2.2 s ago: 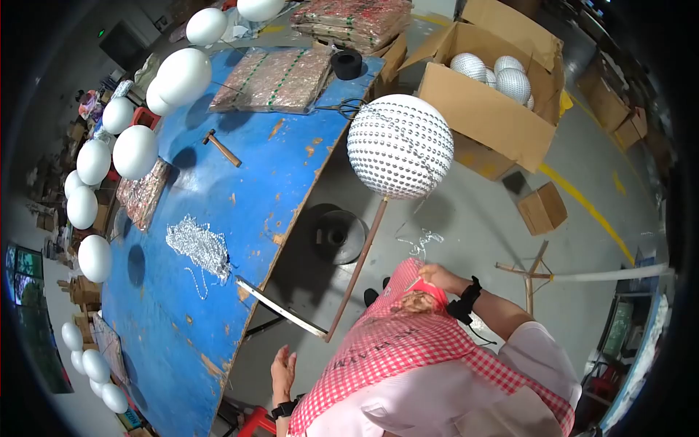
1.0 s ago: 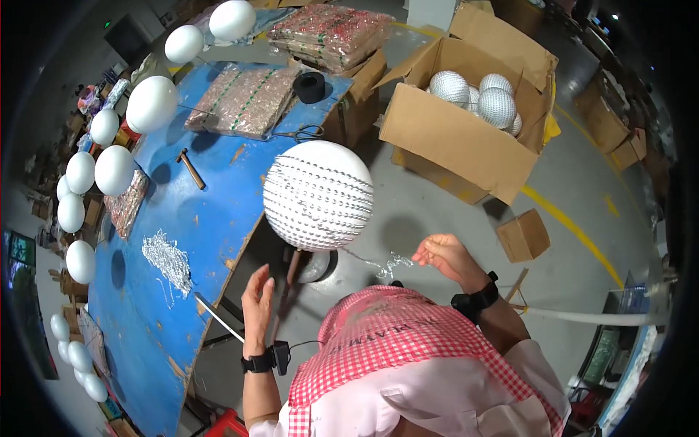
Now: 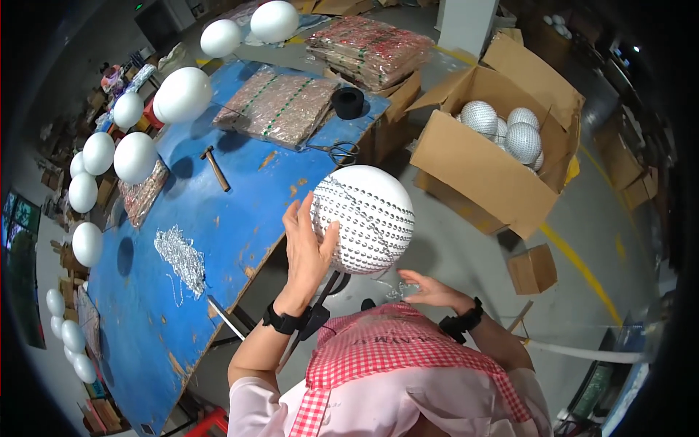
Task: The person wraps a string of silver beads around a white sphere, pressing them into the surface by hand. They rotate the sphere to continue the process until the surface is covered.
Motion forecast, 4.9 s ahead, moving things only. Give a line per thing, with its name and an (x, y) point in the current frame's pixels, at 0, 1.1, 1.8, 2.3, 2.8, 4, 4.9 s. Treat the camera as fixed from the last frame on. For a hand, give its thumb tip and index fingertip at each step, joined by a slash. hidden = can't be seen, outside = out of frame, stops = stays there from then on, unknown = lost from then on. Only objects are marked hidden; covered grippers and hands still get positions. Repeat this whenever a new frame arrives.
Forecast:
string of silver beads: (398, 290) (448, 250) (413, 257) (388, 267) (382, 258) (387, 251) (395, 249)
left hand: (334, 225)/(309, 196) (374, 236)/(368, 203) (398, 259)/(407, 240) (403, 264)/(411, 248) (404, 265)/(410, 253) (382, 254)/(385, 230) (380, 249)/(388, 221)
right hand: (408, 300)/(402, 273) (516, 246)/(515, 249) (469, 262)/(451, 259) (438, 267)/(427, 262) (431, 238)/(428, 236) (446, 232)/(448, 227) (436, 233)/(436, 231)

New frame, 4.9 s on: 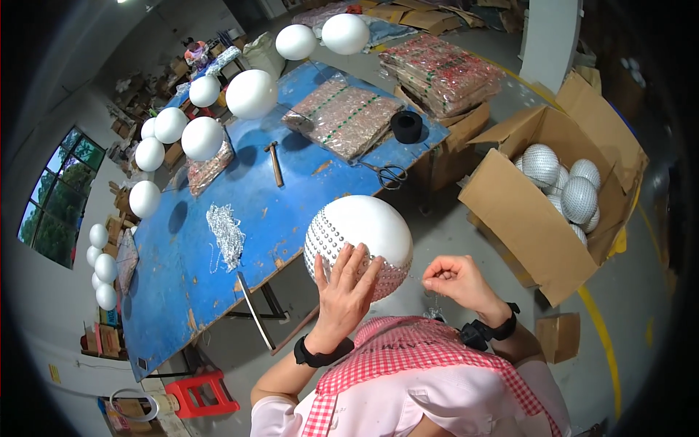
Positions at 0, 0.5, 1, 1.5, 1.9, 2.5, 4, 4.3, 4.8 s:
string of silver beads: (419, 280) (407, 264) (416, 260) (419, 254) (420, 249) (413, 248) (407, 253) (406, 248) (391, 242)
left hand: (369, 281)/(378, 259) (360, 274)/(373, 251) (355, 264)/(368, 243) (355, 264)/(365, 236) (354, 262)/(365, 234) (357, 263)/(369, 238) (365, 261)/(381, 236) (367, 262)/(382, 236) (369, 263)/(387, 241)
right hand: (425, 282)/(425, 281) (411, 265)/(412, 266) (425, 266)/(427, 262) (428, 259)/(422, 252) (424, 254)/(419, 243) (424, 256)/(421, 248) (421, 256)/(417, 250) (408, 255)/(405, 245) (412, 251)/(396, 241)

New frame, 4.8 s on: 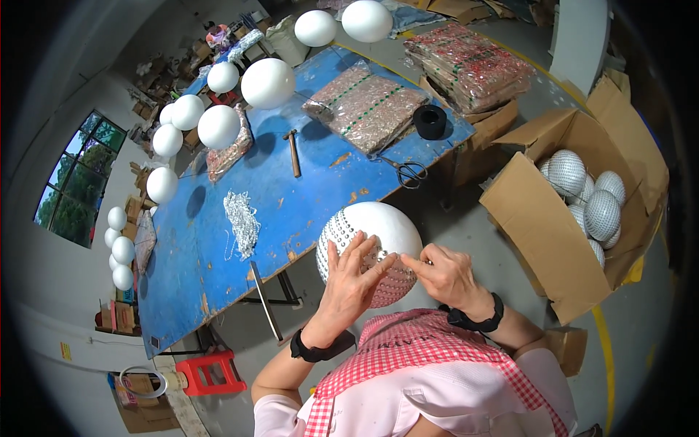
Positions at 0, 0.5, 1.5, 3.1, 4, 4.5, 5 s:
white sphere with rows of silver beads: (370, 253) (372, 254) (376, 254) (379, 259) stops
string of silver beads: (400, 258) (420, 262) (405, 263) (419, 267) (405, 265) (409, 265) (417, 268)
left hand: (375, 276)/(396, 257) (376, 274)/(395, 254) (386, 275)/(401, 257) (378, 274)/(384, 250) (386, 278)/(400, 255) (383, 279)/(402, 260) (390, 282)/(408, 263)
right hand: (421, 268)/(405, 258) (428, 271)/(422, 257) (417, 270)/(410, 264) (425, 271)/(429, 269) (421, 278)/(411, 268) (426, 284)/(417, 270) (427, 278)/(422, 268)

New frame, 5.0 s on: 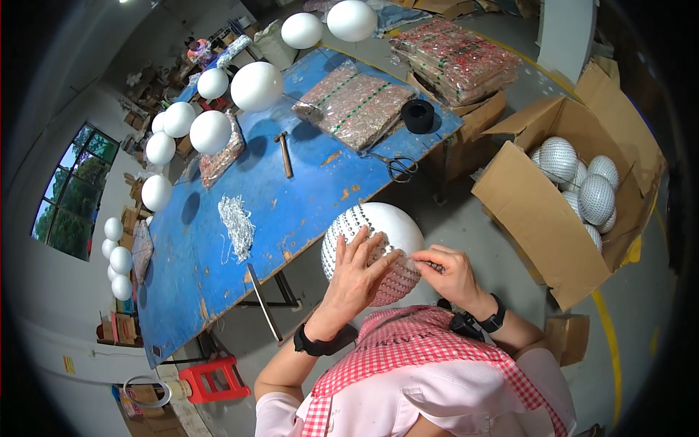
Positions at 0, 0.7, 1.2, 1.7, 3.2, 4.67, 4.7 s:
white sphere with rows of silver beads: (374, 253) (374, 255) (377, 254) (379, 256) (379, 259) (369, 279) (368, 279)
string of silver beads: (410, 257) (425, 266) (419, 272) (424, 284) (419, 279) (402, 286) (400, 286)
left hand: (383, 273)/(400, 252) (387, 278)/(402, 257) (386, 276)/(402, 259) (393, 284)/(410, 263) (399, 288)/(417, 264) (375, 292)/(375, 271) (375, 293)/(375, 270)
right hand: (420, 266)/(414, 256) (435, 274)/(433, 273) (425, 276)/(425, 276) (428, 290)/(427, 293) (419, 282)/(426, 282) (430, 299)/(406, 290) (428, 300)/(404, 290)

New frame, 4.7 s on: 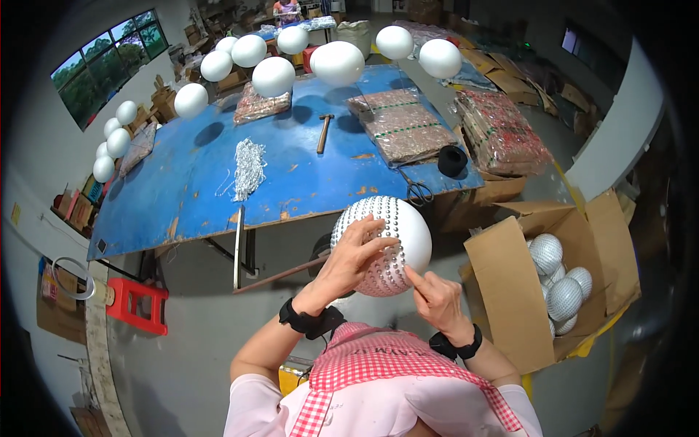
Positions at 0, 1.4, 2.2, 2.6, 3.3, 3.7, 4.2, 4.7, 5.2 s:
white sphere with rows of silver beads: (382, 246) (379, 242) (372, 236) (372, 236) (373, 232) (375, 230) (374, 229) (376, 228) (377, 224)
string of silver beads: (403, 265) (397, 252) (400, 259) (402, 263) (405, 268) (411, 256) (405, 264) (409, 268) (410, 255)
left hand: (381, 262)/(394, 240) (385, 245)/(393, 222) (379, 242)/(387, 221) (379, 245)/(389, 229) (378, 241)/(389, 226) (376, 235)/(390, 222) (366, 229)/(385, 219) (365, 218)/(375, 197) (376, 235)/(388, 223)
right hand: (419, 289)/(407, 269) (409, 277)/(399, 257) (409, 278)/(404, 260) (407, 272)/(407, 265) (414, 280)/(414, 269) (419, 272)/(418, 258) (407, 267)/(406, 266) (409, 273)/(410, 279) (415, 265)/(412, 262)

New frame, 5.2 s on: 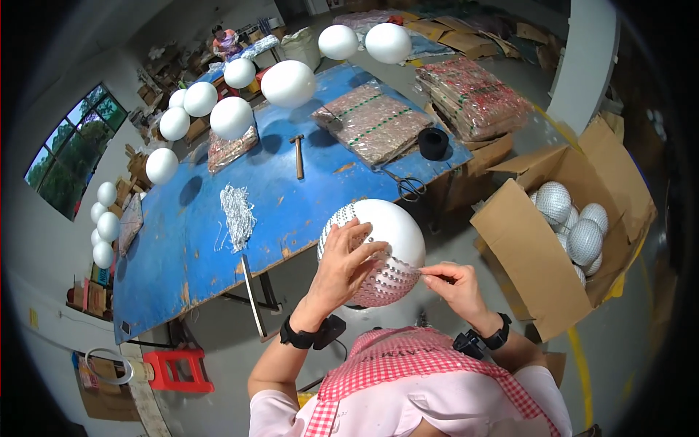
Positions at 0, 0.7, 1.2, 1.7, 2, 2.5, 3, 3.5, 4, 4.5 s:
white sphere with rows of silver beads: (372, 252) (376, 251) (376, 251) (377, 251) (379, 248) (379, 246) (374, 246) (375, 241) (382, 235) (384, 235)
string of silver beads: (416, 270) (405, 260) (408, 263) (403, 259) (418, 255) (422, 250) (404, 244) (402, 237) (402, 240) (403, 245)
left hand: (375, 263)/(384, 249) (385, 262)/(387, 240) (385, 265)/(390, 243) (378, 262)/(389, 246) (388, 259)/(388, 232) (384, 259)/(395, 242) (374, 251)/(392, 237) (382, 248)/(391, 233) (384, 258)/(399, 237) (385, 262)/(402, 239)
right hand: (424, 279)/(421, 276) (427, 278)/(411, 264) (426, 282)/(413, 265) (427, 274)/(409, 261) (424, 267)/(416, 254) (425, 258)/(425, 247) (422, 253)/(412, 245) (407, 245)/(404, 233) (407, 243)/(409, 240) (408, 246)/(414, 249)

